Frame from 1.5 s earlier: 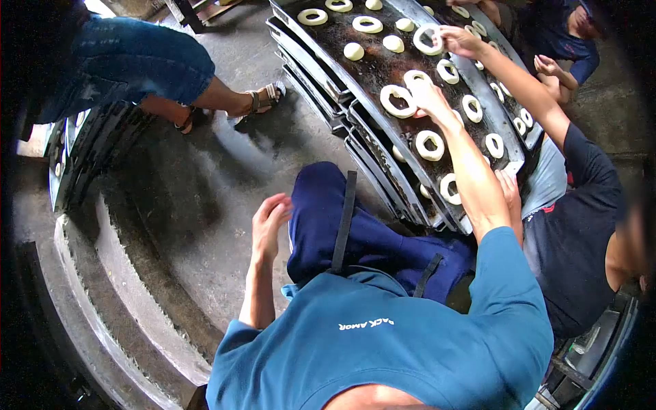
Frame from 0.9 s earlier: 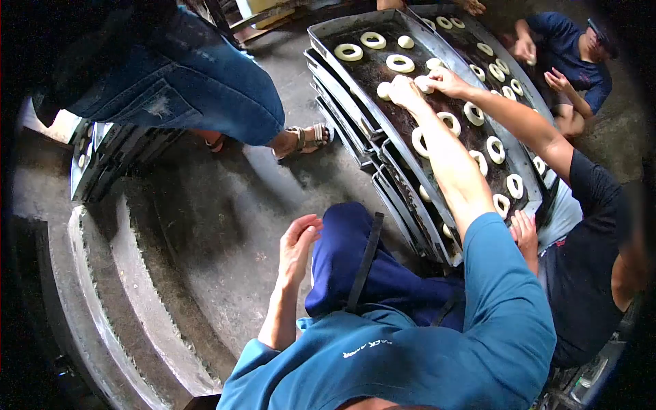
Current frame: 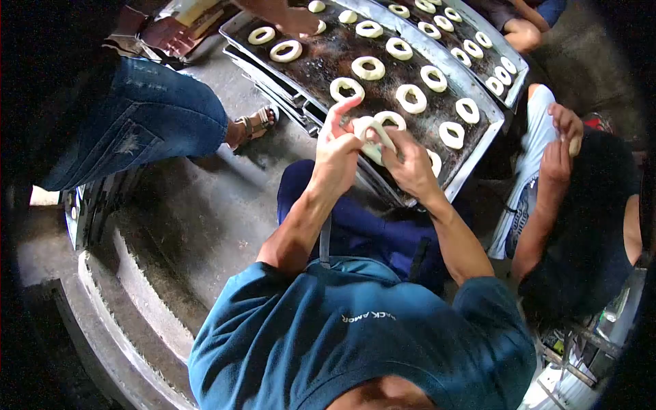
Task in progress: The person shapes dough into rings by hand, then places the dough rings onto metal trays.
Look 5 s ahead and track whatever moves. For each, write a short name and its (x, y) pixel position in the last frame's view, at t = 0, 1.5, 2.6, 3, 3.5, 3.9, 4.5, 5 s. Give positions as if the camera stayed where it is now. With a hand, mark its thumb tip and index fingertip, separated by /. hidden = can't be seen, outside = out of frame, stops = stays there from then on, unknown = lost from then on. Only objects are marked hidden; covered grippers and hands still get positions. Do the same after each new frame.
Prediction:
dough piece shaped into a ring: (372, 138) (308, 62) stops
dough piece shaped into a ring: (347, 16) (337, 21) (346, 100) (351, 116) (340, 98) (325, 32) (331, 13) (331, 13)
metal baking tray: (374, 82) (374, 82) (374, 82) (374, 82) (374, 82) (374, 82) (367, 67) (395, 84)
left hand: (366, 140)/(360, 100) (244, 271)/(243, 267) (336, 104)/(338, 91) (347, 127)/(339, 97) (314, 105)/(326, 105) (256, 137)/(252, 122) (265, 280)/(261, 282) (365, 173)/(370, 175)
right hand: (386, 145)/(383, 133) (328, 27)/(331, 23) (347, 110)/(352, 82) (359, 116)/(359, 96) (349, 85)/(343, 84) (316, 22)/(323, 23) (349, 5)/(352, 4) (546, 143)/(542, 134)

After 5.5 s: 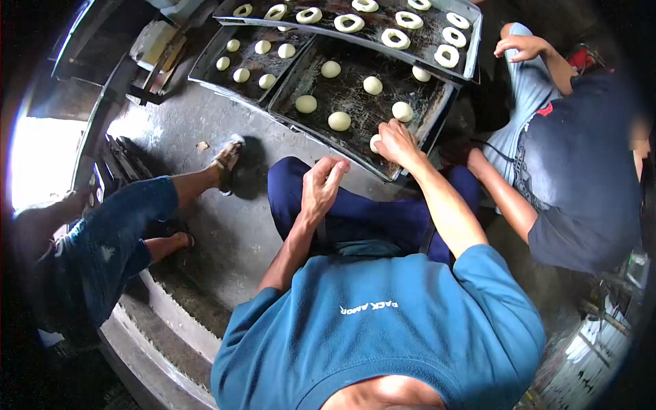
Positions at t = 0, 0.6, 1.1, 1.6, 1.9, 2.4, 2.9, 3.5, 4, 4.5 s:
dough piece shaped into a ring: (377, 143) (286, 155) (277, 160) (318, 167) (314, 155) (323, 152) stops
dough piece shaped into a ring: (339, 121) (339, 121) (339, 121) (339, 121) (339, 121) (339, 121) (314, 127) (337, 136) (313, 148) (307, 120)
left hand: (343, 165)/(346, 162) (246, 184)/(240, 160) (211, 187)/(221, 185) (250, 194)/(258, 171) (197, 191)/(202, 179) (227, 210)/(231, 201) (271, 145)/(270, 134) (269, 177)/(264, 151) (215, 162)/(219, 162) (191, 178)/(193, 169)
right hand: (379, 140)/(386, 135) (246, 176)/(250, 157) (250, 176)/(250, 172) (275, 182)/(281, 186) (282, 158)/(286, 161) (311, 160)/(313, 154) (299, 175)/(300, 163) (267, 164)/(271, 142) (253, 174)/(256, 175) (244, 121)/(250, 128)

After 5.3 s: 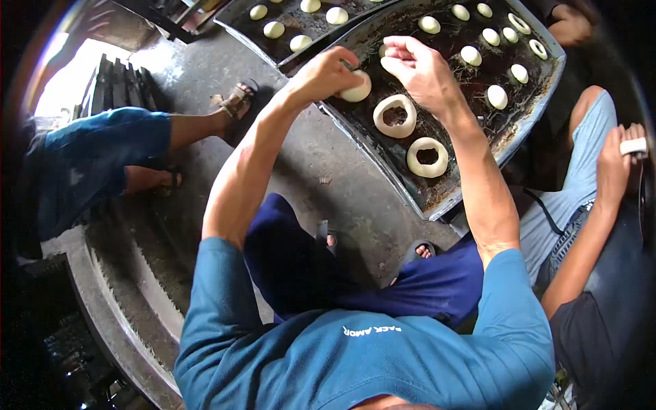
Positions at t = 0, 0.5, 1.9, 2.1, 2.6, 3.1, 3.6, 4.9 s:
dough piece shaped into a ring: (355, 86) (407, 64) (349, 82) (360, 78) stops
dough piece shaped into a ring: (387, 51) (387, 51) (387, 51) (380, 46) (373, 61) (416, 86) (427, 83) (402, 47)
dough piece shaped into a ring: (434, 89) (434, 89) (434, 89) (434, 89) (434, 89) (434, 89) (434, 89) (409, 91)
left hand: (358, 76)/(354, 65) (407, 83)/(399, 35) (214, 74)/(222, 65) (210, 71)/(218, 64) (318, 64)/(312, 55) (411, 119)/(406, 71) (364, 85)/(374, 80) (381, 86)/(372, 71)
right hand: (388, 59)/(390, 42) (423, 73)/(422, 34) (337, 55)/(349, 73) (355, 43)/(366, 53) (362, 55)/(368, 44) (427, 79)/(423, 62) (455, 70)/(452, 77) (405, 84)/(407, 76)

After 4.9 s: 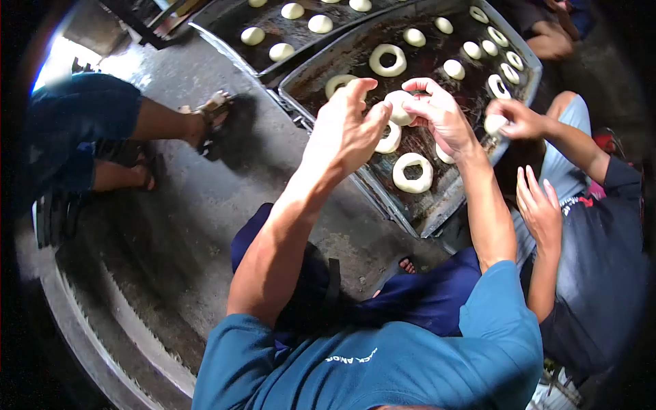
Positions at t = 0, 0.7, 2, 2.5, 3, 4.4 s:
dough piece shaped into a ring: (400, 107) (409, 108) (419, 89) stops
dough piece shaped into a ring: (445, 153) (445, 153) (445, 153) (424, 131) (402, 115) (454, 133)
left hand: (388, 105)/(374, 86) (427, 129)/(426, 86) (349, 74)/(351, 59) (428, 131)/(417, 115) (418, 147)/(420, 85) (354, 79)/(320, 37)
right hand: (407, 102)/(406, 92) (448, 97)/(441, 86) (445, 89)/(444, 87) (449, 122)/(440, 117) (433, 122)/(431, 104) (463, 104)/(463, 116)

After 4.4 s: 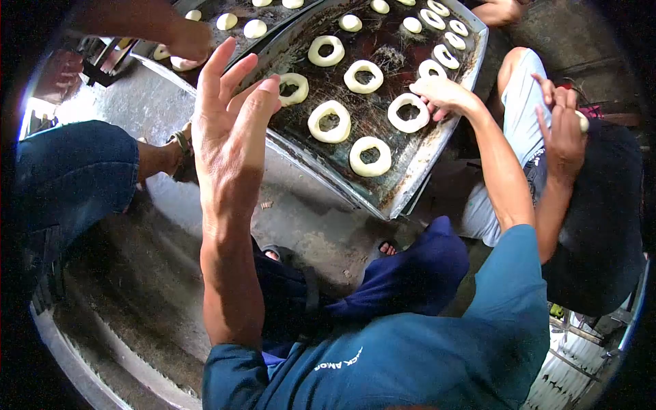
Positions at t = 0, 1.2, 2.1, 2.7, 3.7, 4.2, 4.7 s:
dough piece shaped into a ring: (351, 23) (362, 116) (361, 52) (356, 20) stops
dough piece shaped into a ring: (380, 5) (380, 5) (380, 5) (375, 0) (344, 94) (353, 112) (329, 78)
left hand: (274, 83)/(237, 46) (371, 134)/(359, 76) (326, 94)/(311, 72) (302, 95)/(291, 57) (348, 107)/(322, 70) (354, 146)/(359, 121) (262, 78)/(275, 70)
right hand: (411, 82)/(413, 94) (387, 106)/(385, 79) (367, 33)/(378, 42) outside/(376, 1) (353, 98)/(349, 55) (375, 96)/(368, 85) (383, 51)/(360, 51)

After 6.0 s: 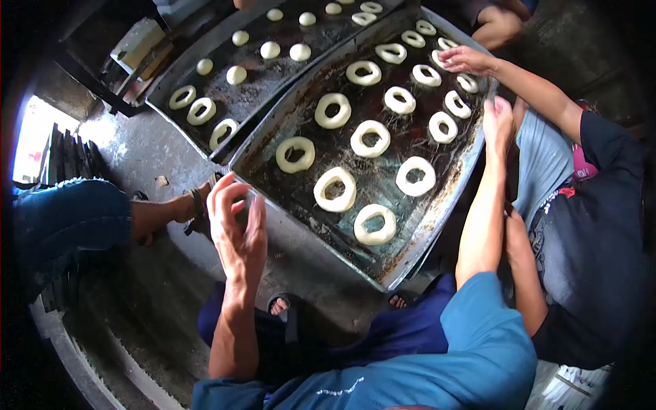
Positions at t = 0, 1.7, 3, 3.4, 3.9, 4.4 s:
metal baking tray: (377, 131) (222, 368) hidden (27, 226) (44, 194) (44, 197)
left hand: (260, 201)/(244, 187) outside unknown
right hand: (484, 99)/(493, 99) (300, 397)/(301, 392) unknown

